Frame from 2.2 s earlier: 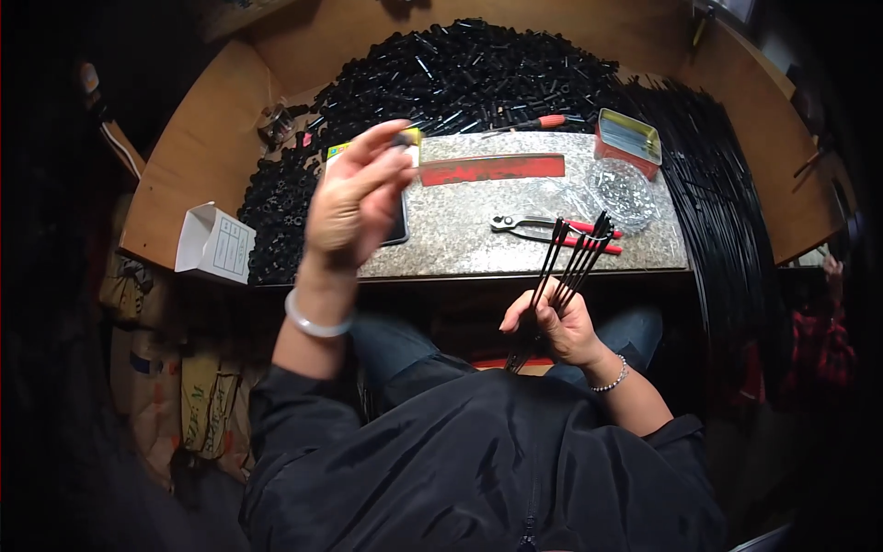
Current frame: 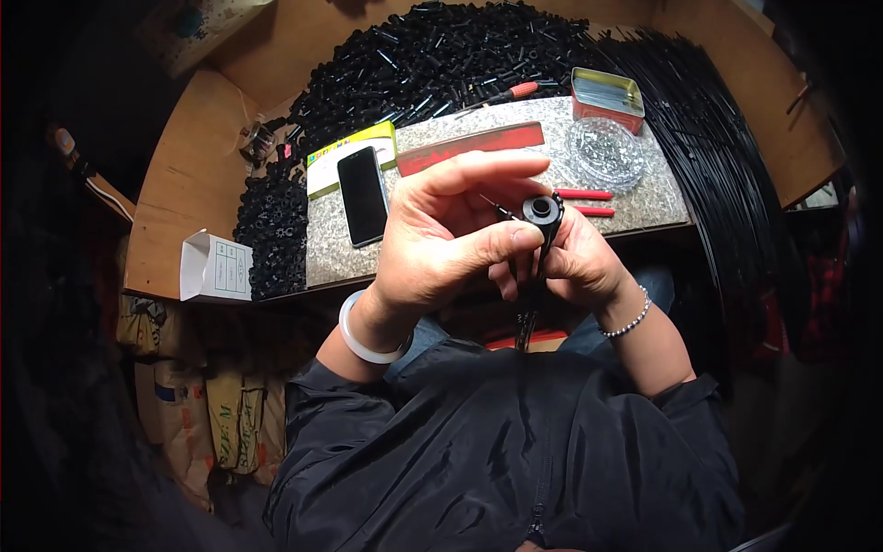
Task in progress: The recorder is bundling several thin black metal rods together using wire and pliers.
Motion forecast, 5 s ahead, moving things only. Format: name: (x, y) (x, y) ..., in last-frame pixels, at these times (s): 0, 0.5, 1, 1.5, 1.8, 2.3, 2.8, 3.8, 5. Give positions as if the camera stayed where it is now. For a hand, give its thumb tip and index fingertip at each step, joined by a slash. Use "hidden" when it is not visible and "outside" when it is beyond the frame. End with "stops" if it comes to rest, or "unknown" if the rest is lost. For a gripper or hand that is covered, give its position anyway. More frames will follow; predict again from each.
bundle of thin black metal rods: (534, 283) (543, 261) (545, 267) (513, 237) (500, 231) (497, 264) (446, 272) (423, 222) (458, 264)
red-handled pliers: (568, 203) (568, 203) (568, 203) (568, 203) (568, 203) (568, 203) (568, 203) (519, 237) (537, 312)
round black plastic hub: (541, 211) (533, 183) (527, 191) (476, 194) (454, 183) (491, 240) (444, 253) (419, 198) (459, 244)
left hand: (529, 244)/(531, 159) (527, 233)/(521, 142) (531, 213)/(537, 173) (514, 216)/(514, 150) (499, 192)/(498, 120) (554, 229)/(577, 219) (479, 218)/(495, 206) (438, 180)/(462, 173) (489, 220)/(510, 225)
right hand: (554, 257)/(508, 248) (529, 246)/(544, 246) (539, 244)/(548, 240) (508, 242)/(493, 273) (482, 241)/(490, 235) (503, 293)/(480, 266) (516, 276)/(527, 271) (588, 260)/(592, 226) (592, 384)/(564, 340)

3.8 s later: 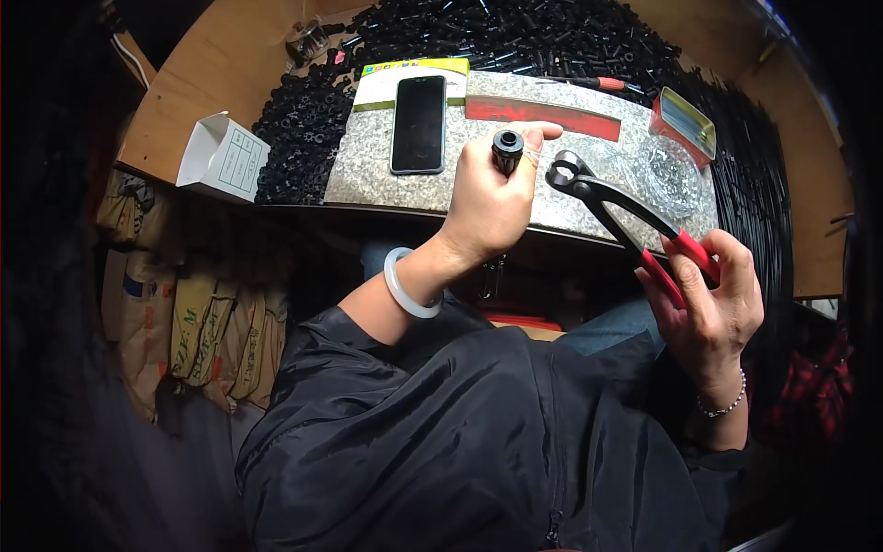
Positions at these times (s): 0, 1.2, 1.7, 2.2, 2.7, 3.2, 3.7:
bundle of thin black metal rods: (504, 168) (533, 226) (534, 226) (508, 221) (525, 229) (546, 239) (565, 238)
red-handled pliers: (631, 224) (602, 306) (600, 265) (666, 169) (666, 162) (735, 153) (626, 348)
round black plastic hub: (508, 142) (540, 205) (539, 206) (506, 194) (524, 205) (549, 216) (572, 216)
left hand: (540, 132)/(559, 135) (584, 193)/(594, 206) (581, 192)/(597, 196) (555, 179)/(572, 186) (575, 187)/(591, 194) (596, 199)/(607, 209) (615, 203)/(626, 204)
right hand: (655, 269)/(676, 240) (616, 389)/(598, 338) (627, 309)/(607, 265) (684, 197)/(687, 193) (689, 188)/(688, 190) (693, 163)/(689, 169) (602, 244)/(621, 224)

